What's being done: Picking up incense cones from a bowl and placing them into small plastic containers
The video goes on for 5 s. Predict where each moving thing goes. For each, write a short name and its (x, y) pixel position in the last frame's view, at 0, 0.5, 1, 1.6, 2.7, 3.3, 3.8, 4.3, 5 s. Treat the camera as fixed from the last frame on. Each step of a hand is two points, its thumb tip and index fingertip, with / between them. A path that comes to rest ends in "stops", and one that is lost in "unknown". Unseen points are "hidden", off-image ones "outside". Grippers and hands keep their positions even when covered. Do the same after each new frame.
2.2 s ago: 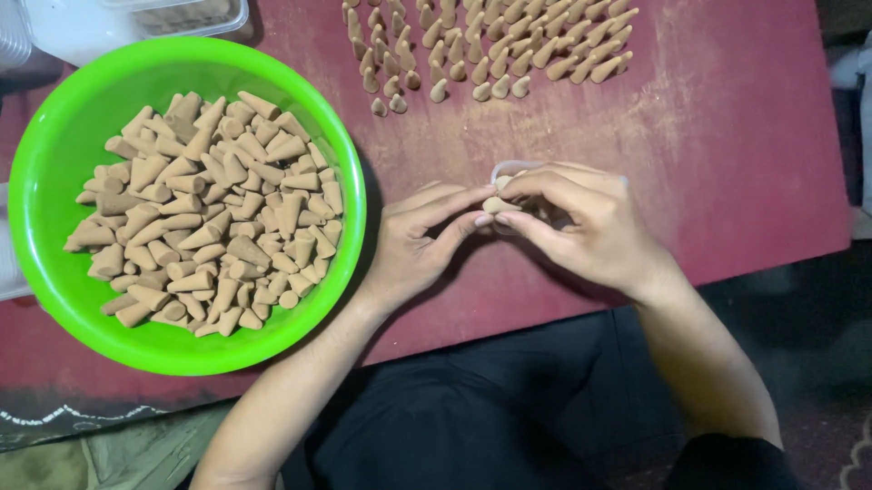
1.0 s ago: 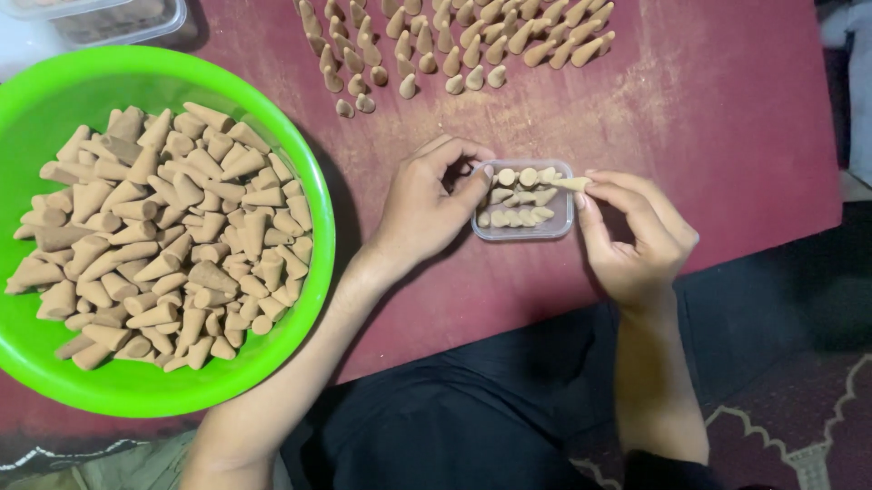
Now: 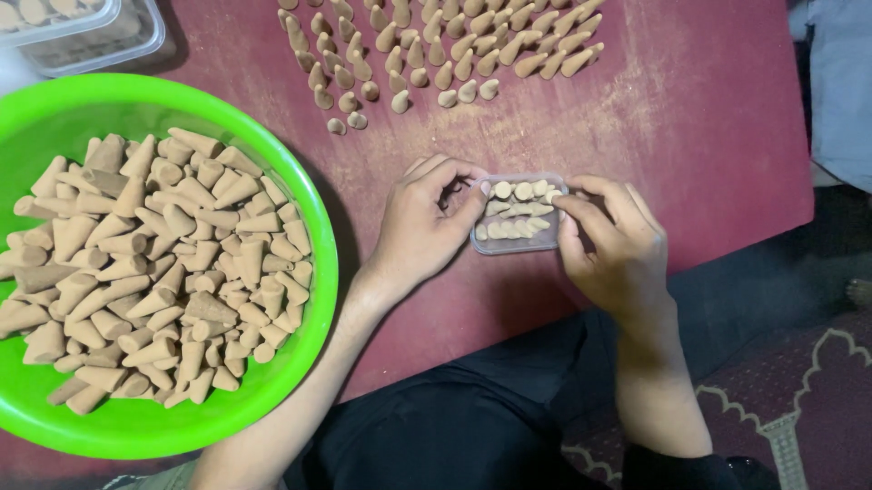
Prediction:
pale incense cone: (447, 98) (447, 98) (447, 98) (504, 152) (546, 204) (535, 209) stops
left hand: (485, 189)/(486, 177) (486, 190)/(488, 176) (462, 133)/(463, 108) (505, 170)/(512, 157) (483, 215)/(487, 196) (479, 216)/(481, 195) (480, 217)/(481, 194) (477, 218)/(477, 195) (481, 217)/(487, 202)
right hand: (567, 203)/(557, 202) (568, 206)/(559, 200) (607, 189)/(603, 181) (623, 199)/(623, 195) (549, 201)/(554, 200) (546, 209)/(542, 203) (537, 239)/(542, 233) (529, 236)/(531, 216) (566, 235)/(565, 213)

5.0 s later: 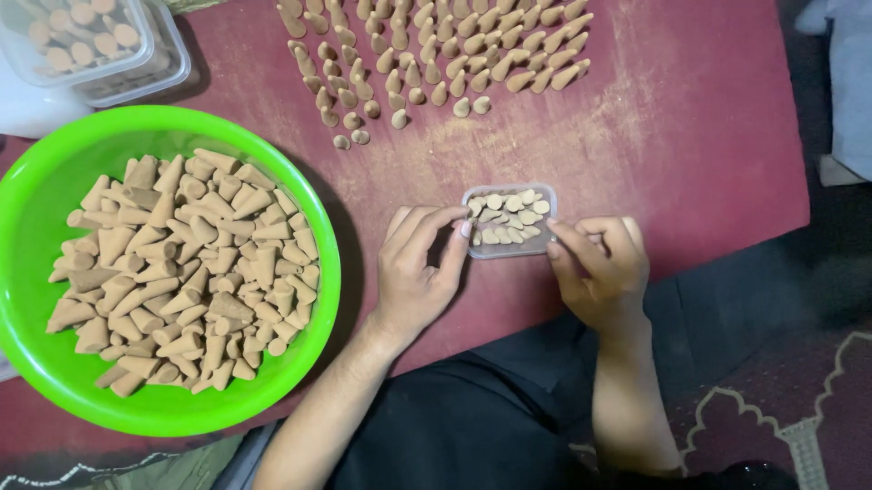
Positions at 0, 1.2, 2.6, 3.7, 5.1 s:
pale incense cone: (399, 118) (525, 236) (520, 217) (511, 216) (511, 216)
orange-tan incense cone: (417, 95) (417, 95) (417, 95) (417, 95) (480, 178)
left hand: (466, 224)/(470, 210) (518, 247)/(516, 230) (448, 231)/(453, 221) (447, 226)/(451, 217) (467, 200)/(467, 184)
right hand: (548, 240)/(548, 219) (558, 250)/(574, 235) (513, 223)/(519, 220) (523, 232)/(518, 215) (583, 236)/(583, 228)

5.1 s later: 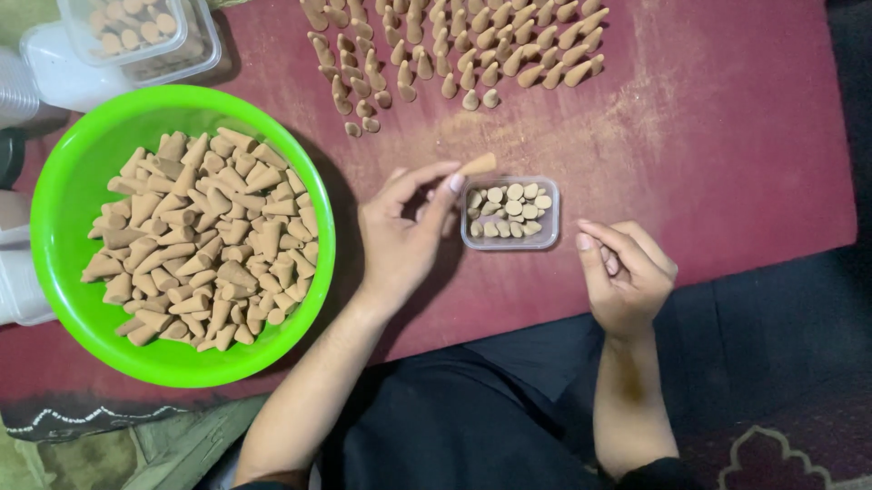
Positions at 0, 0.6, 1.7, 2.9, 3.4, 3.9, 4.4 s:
orange-tan incense cone: (477, 165) (503, 225) (476, 206) stops
left hand: (460, 185)/(459, 168) (475, 242)/(478, 228) (438, 213)/(435, 194) (464, 181)/(468, 176) (408, 151)/(412, 139) (369, 132)/(343, 100) (381, 128)/(382, 127)
right hand: (581, 230)/(582, 222) (513, 226)/(523, 215) (471, 207)/(469, 207) (477, 215)/(466, 212) (555, 202)/(546, 191) (587, 197)/(583, 190) (587, 196)/(585, 188)

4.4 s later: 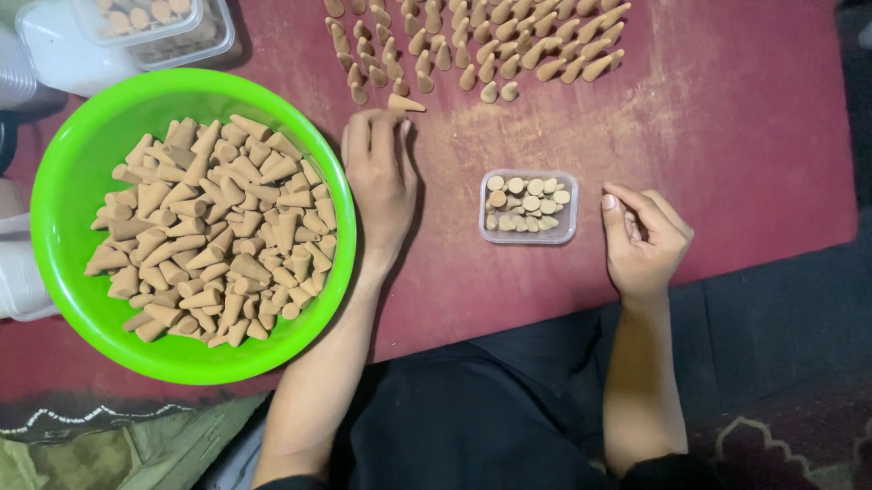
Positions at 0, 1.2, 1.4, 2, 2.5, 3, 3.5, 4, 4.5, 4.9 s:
pale incense cone: hidden (510, 220) (494, 215) stops
pale incense cone: hidden (450, 242) (447, 240) (451, 239) (489, 254) (547, 252) (583, 254) (532, 227) (509, 200) (517, 202)
left hand: (404, 120)/(406, 119) (447, 248)/(453, 235) (439, 242)/(447, 231) (442, 242)/(449, 231) (481, 257)/(489, 241) (542, 266)/(554, 260) (490, 196)/(498, 174) (496, 176)/(498, 161) (489, 175)/(492, 161) (495, 219)/(490, 153)
right hand: (608, 192)/(606, 184) (511, 225)/(515, 215) (495, 223)/(489, 217) (515, 222)/(484, 221) (490, 279)/(487, 266) (544, 254)/(556, 236) (600, 254)/(606, 243) (533, 232)/(543, 225) (507, 201)/(515, 194) (514, 203)/(525, 196)

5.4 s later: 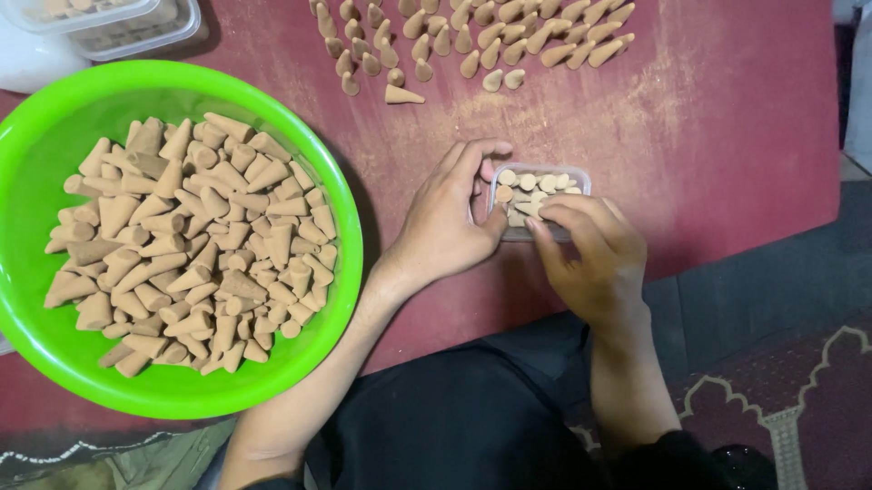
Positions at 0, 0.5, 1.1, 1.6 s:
left hand: (502, 210)/(508, 149) (499, 211)/(505, 152) (500, 211)/(507, 153) (480, 187)/(499, 156)
right hand: (529, 212)/(538, 209) (514, 200)/(518, 191) (535, 200)/(521, 194) (560, 200)/(539, 188)

